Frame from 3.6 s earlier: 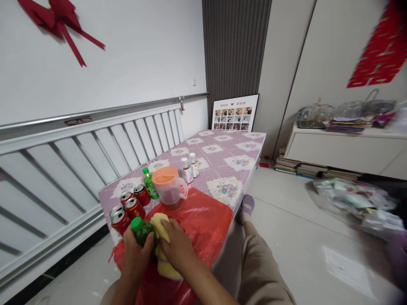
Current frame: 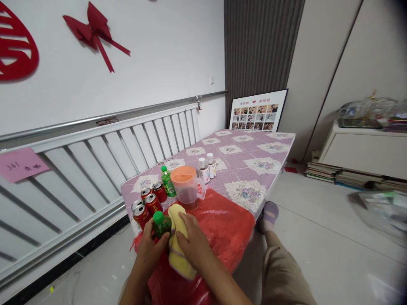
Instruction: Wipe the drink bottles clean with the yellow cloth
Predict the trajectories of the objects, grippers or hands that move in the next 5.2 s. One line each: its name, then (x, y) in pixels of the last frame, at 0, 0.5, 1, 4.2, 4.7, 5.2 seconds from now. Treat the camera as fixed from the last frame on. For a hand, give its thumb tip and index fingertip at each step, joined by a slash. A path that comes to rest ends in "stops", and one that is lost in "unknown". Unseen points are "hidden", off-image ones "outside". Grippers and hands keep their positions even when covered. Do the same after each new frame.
yellow cloth: (179, 240) (182, 249) (181, 246) (190, 250) stops
right hand: (180, 233)/(178, 213) (184, 241)/(181, 224) (183, 238)/(180, 220) unknown

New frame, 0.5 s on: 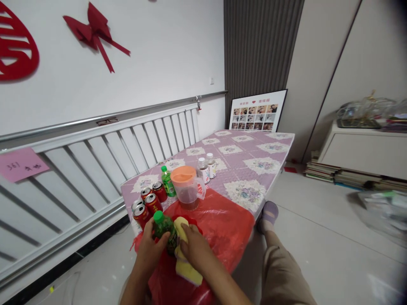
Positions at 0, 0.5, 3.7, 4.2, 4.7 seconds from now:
yellow cloth: (182, 248) (182, 246) (191, 249) stops

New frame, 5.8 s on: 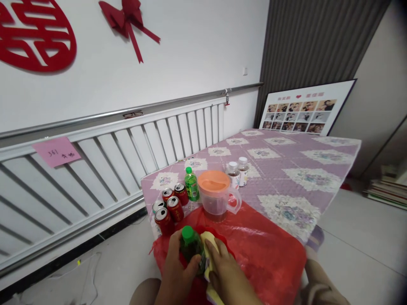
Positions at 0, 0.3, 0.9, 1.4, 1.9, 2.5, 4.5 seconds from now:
yellow cloth: (210, 261) (217, 245) (208, 250) (208, 249) (207, 237) (210, 237) (213, 245)
left hand: (194, 256)/(184, 230) (194, 257)/(185, 231) (196, 255)/(185, 231) (195, 256)/(186, 230) (200, 256)/(195, 224) (199, 247)/(192, 225) (196, 247)/(187, 229)
right hand: (221, 276)/(205, 239) (224, 251)/(214, 223) (218, 263)/(203, 235) (217, 262)/(202, 235) (217, 249)/(205, 222) (218, 243)/(207, 220) (214, 248)/(207, 225)

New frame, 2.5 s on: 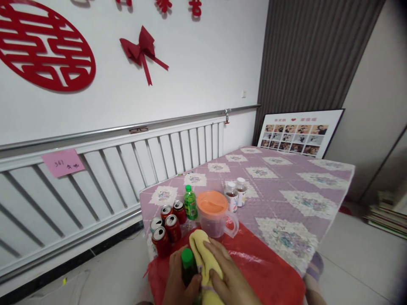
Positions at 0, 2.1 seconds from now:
yellow cloth: (206, 263) (208, 272)

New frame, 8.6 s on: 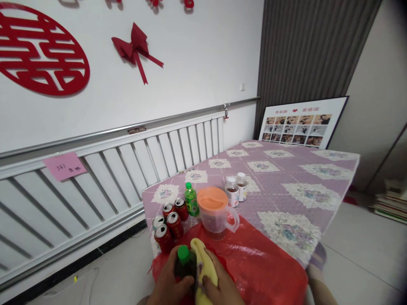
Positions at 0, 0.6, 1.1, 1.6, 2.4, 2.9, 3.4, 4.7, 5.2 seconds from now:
green plastic drink bottle: hidden (182, 262) (188, 266) (185, 266) (191, 267) (186, 264) (193, 266) (190, 266) (187, 262)
yellow cloth: (204, 269) (198, 262) (204, 275) (204, 278) (203, 271) (201, 265) (209, 280) hidden (203, 267)
right hand: (205, 279)/(201, 247) (202, 272)/(195, 241) (208, 287)/(201, 259) (212, 289)/(204, 263) unknown

